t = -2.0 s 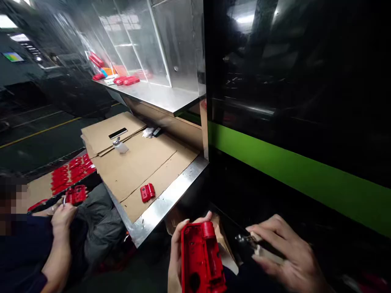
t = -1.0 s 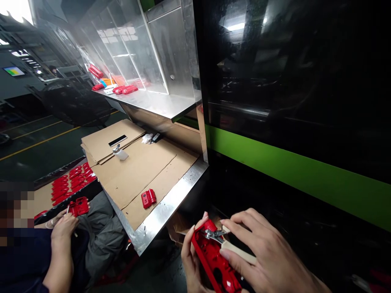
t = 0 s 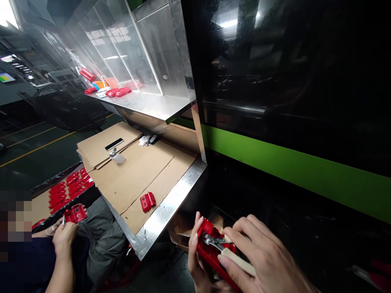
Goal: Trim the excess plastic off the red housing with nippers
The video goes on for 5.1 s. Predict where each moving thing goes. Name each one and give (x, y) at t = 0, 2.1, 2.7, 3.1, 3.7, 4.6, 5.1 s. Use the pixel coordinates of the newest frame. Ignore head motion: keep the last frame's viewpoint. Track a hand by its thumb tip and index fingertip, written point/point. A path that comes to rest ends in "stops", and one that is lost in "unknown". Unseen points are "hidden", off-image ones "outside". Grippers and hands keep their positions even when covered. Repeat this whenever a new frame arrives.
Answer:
red plastic housing: (215, 254) hidden (228, 273) (226, 282) (226, 281) (236, 269) (226, 263)
nippers with cream handles: (227, 248) (281, 202) (271, 261) (236, 268) (233, 269) (256, 253) (258, 275)
right hand: (225, 255)/(219, 239) (275, 200)/(272, 198) (271, 269)/(256, 228) (232, 278)/(226, 246) (229, 274)/(225, 248) (241, 282)/(237, 242) (244, 270)/(247, 280)

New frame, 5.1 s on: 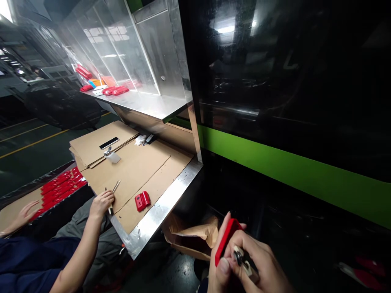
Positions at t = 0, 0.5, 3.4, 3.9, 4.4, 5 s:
red plastic housing: (217, 256) (209, 251) hidden outside (180, 284) outside
nippers with cream handles: (246, 265) (302, 233) hidden hidden outside outside
right hand: (233, 261)/(235, 269) (268, 209)/(273, 212) unknown

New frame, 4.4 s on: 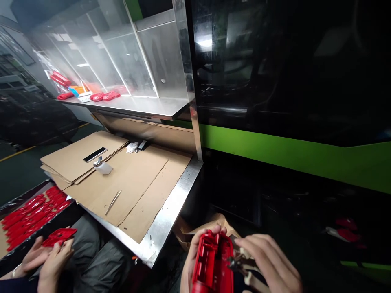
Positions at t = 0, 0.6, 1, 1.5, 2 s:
red plastic housing: (213, 265) (213, 265) (208, 270) (208, 269) (217, 273)
nippers with cream handles: (246, 267) (237, 272) (221, 285) (217, 286) (221, 289)
left hand: (82, 229)/(108, 205) (192, 239)/(223, 222) (191, 233)/(229, 232) (193, 232)/(231, 234) (203, 233)/(238, 244)
right hand: (244, 291)/(238, 242) (238, 279)/(232, 248) (221, 282)/(214, 264) (217, 279)/(212, 267) (228, 274)/(229, 287)

